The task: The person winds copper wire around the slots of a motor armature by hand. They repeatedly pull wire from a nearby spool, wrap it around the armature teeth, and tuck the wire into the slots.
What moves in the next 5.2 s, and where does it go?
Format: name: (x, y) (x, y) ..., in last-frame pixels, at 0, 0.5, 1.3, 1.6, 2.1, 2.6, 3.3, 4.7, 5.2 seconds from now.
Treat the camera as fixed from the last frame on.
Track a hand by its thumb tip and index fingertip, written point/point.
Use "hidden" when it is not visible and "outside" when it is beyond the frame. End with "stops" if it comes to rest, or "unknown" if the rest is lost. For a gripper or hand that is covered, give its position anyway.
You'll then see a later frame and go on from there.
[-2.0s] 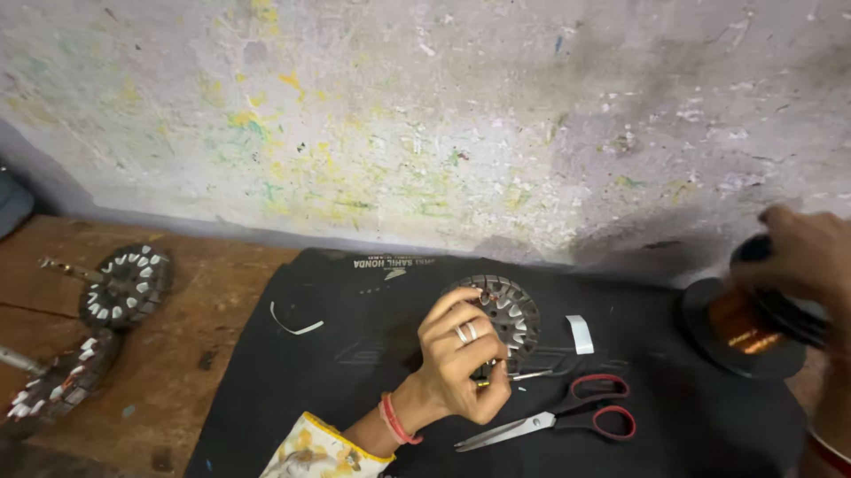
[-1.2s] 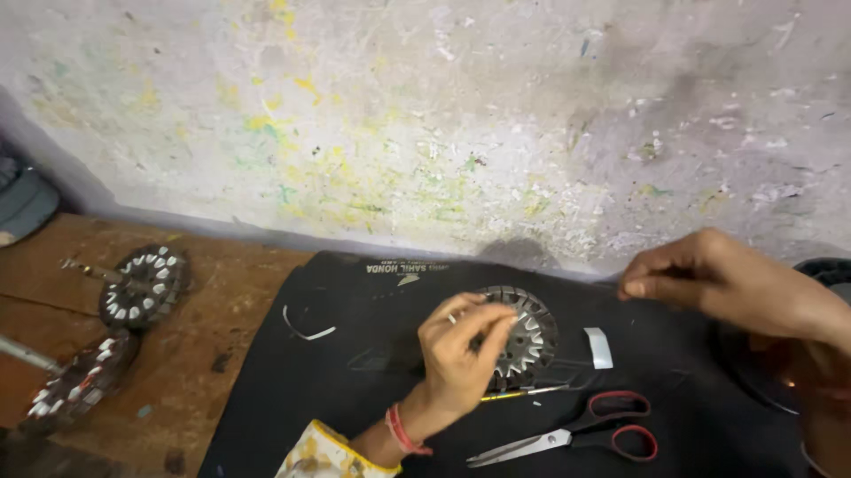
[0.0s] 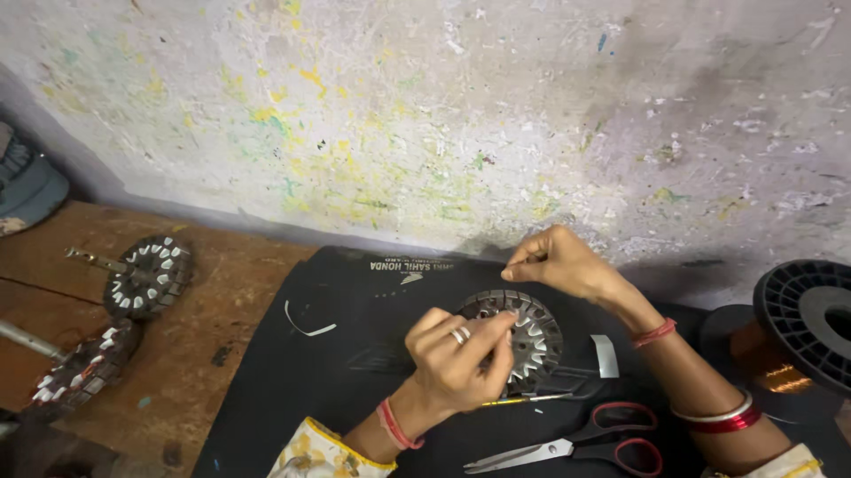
left hand: (503, 329)/(511, 315) (497, 300)/(503, 264) (512, 319)/(512, 281) (508, 323)/(510, 289) (508, 322)/(511, 311) (509, 321)/(511, 299) (509, 325)/(521, 306) (503, 332)/(513, 322) (506, 309)/(506, 306)
right hand: (510, 276)/(508, 274) (522, 280)/(521, 277) (533, 286)/(531, 282) (549, 267)/(547, 260) (565, 274)/(560, 270) (556, 313)/(553, 305) (541, 372)/(532, 358) (523, 282)/(522, 284) (545, 273)/(547, 276)

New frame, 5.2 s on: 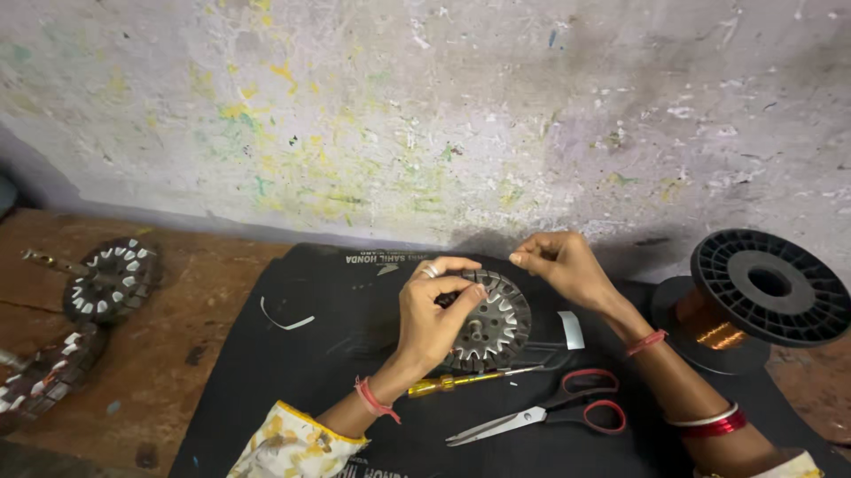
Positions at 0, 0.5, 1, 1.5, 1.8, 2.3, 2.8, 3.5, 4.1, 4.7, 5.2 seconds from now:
left hand: (480, 291)/(480, 288) (479, 295)/(475, 298) (478, 296)/(468, 303) (482, 299)/(473, 303) (481, 295)/(463, 295) (484, 304)/(475, 258) (484, 303)/(484, 271) (484, 301)/(489, 285) (485, 303)/(489, 290) (484, 301)/(488, 289) (486, 304)/(485, 301)
right hand: (515, 259)/(517, 262) (507, 247)/(507, 250) (494, 248)/(495, 249) (490, 254)/(491, 256) (488, 267)/(485, 266) (508, 283)/(505, 277) (500, 314)/(497, 289) (501, 314)/(501, 296) (499, 313)/(502, 302) (524, 278)/(515, 271) (474, 389)/(509, 378)

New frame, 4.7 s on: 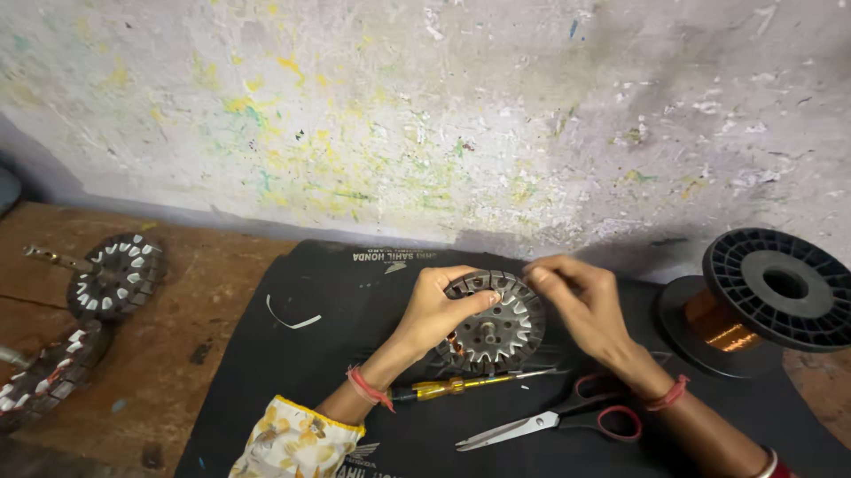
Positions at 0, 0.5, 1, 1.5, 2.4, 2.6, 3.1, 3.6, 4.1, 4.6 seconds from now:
left hand: (494, 298)/(497, 285) (495, 300)/(495, 298) (496, 300)/(496, 298) (495, 301)/(496, 295) (472, 270)/(475, 250) (486, 289)/(491, 269) (489, 295)/(502, 268) (480, 296)/(496, 271) stops
right hand: (535, 274)/(526, 267) (483, 387)/(519, 377) (482, 398)/(495, 396) (473, 437)/(503, 428) (543, 287)/(528, 255) (552, 256)/(504, 256) (533, 272)/(516, 283) (532, 283)/(511, 280) (529, 323)/(507, 298) (533, 306)/(521, 296)

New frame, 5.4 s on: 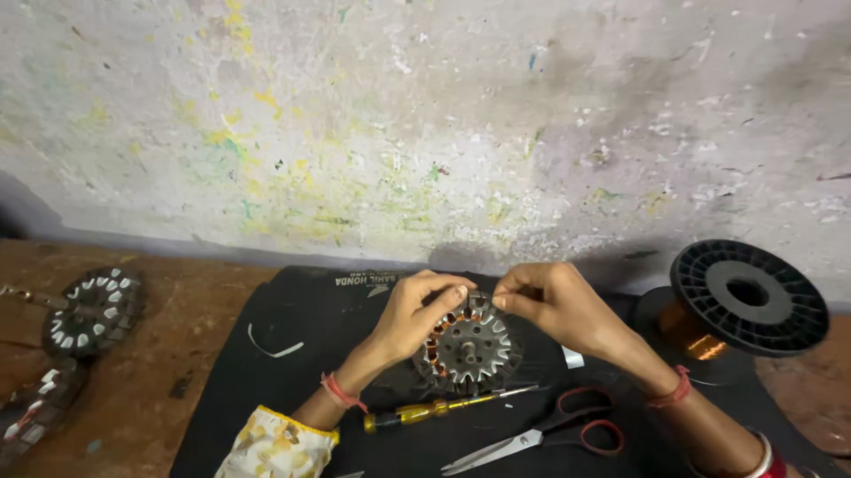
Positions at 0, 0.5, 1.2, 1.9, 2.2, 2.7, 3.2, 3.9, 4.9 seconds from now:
black spool of copper wire: (723, 312) (723, 312) (723, 312) (704, 315) (705, 315) (714, 321) (750, 335) (727, 332) (727, 332)
left hand: (462, 294)/(468, 286) (468, 322)/(472, 302) (470, 325)/(469, 318) (503, 367)/(511, 356) (497, 367)/(504, 362) (493, 374)/(501, 370) (482, 393)/(498, 382) (461, 387)/(475, 374) (467, 358)/(470, 356)
right hand: (497, 304)/(498, 300) (500, 360)/(493, 345) (503, 372)/(496, 362) (623, 249)/(679, 243) (636, 262)/(716, 247) (680, 296)/(688, 243) (716, 324)/(702, 246) (617, 325)/(607, 255) (460, 275)/(464, 274)

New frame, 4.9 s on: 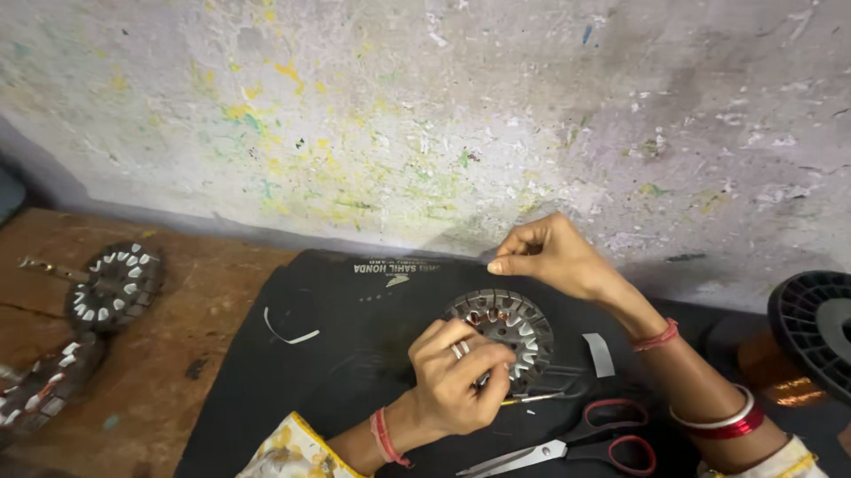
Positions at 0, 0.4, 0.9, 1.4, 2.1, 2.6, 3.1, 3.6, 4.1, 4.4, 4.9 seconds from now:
left hand: (501, 360)/(505, 359) (502, 362)/(506, 361) (505, 327)/(502, 311) (494, 302)/(483, 266) (508, 318)/(497, 259) (506, 322)/(507, 287) (507, 325)/(506, 283) (504, 323)/(506, 287) (503, 323)/(500, 295) (504, 324)/(499, 298) (492, 322)/(509, 305)
right hand: (494, 267)/(499, 266) (493, 273)/(497, 271) (516, 279)/(520, 271) (519, 285)/(522, 280) (533, 283)/(538, 274) (558, 259)/(560, 250) (555, 254)/(562, 246) (570, 266)/(565, 268) (562, 345)/(548, 329) (571, 397)/(544, 392) (551, 371)/(528, 363)

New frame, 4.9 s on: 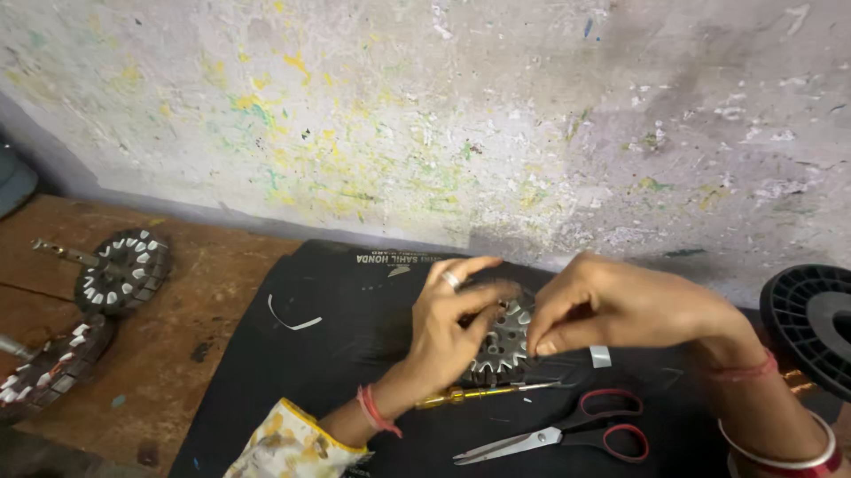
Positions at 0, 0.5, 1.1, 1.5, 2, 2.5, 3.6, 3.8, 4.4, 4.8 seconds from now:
left hand: (491, 310)/(507, 292) (499, 320)/(498, 315) (497, 306)/(494, 300) (497, 307)/(466, 263) (500, 306)/(496, 268) (503, 311)/(499, 271) (503, 311)/(496, 276) (504, 311)/(497, 274) stops
right hand: (546, 355)/(524, 348) (501, 265)/(501, 263) (503, 271)/(501, 270) (513, 281)/(507, 278) (520, 287)/(512, 285) (544, 269)/(540, 262) (541, 302)/(533, 292) (535, 305)/(529, 297) (526, 351)/(512, 342) (515, 351)/(502, 340)

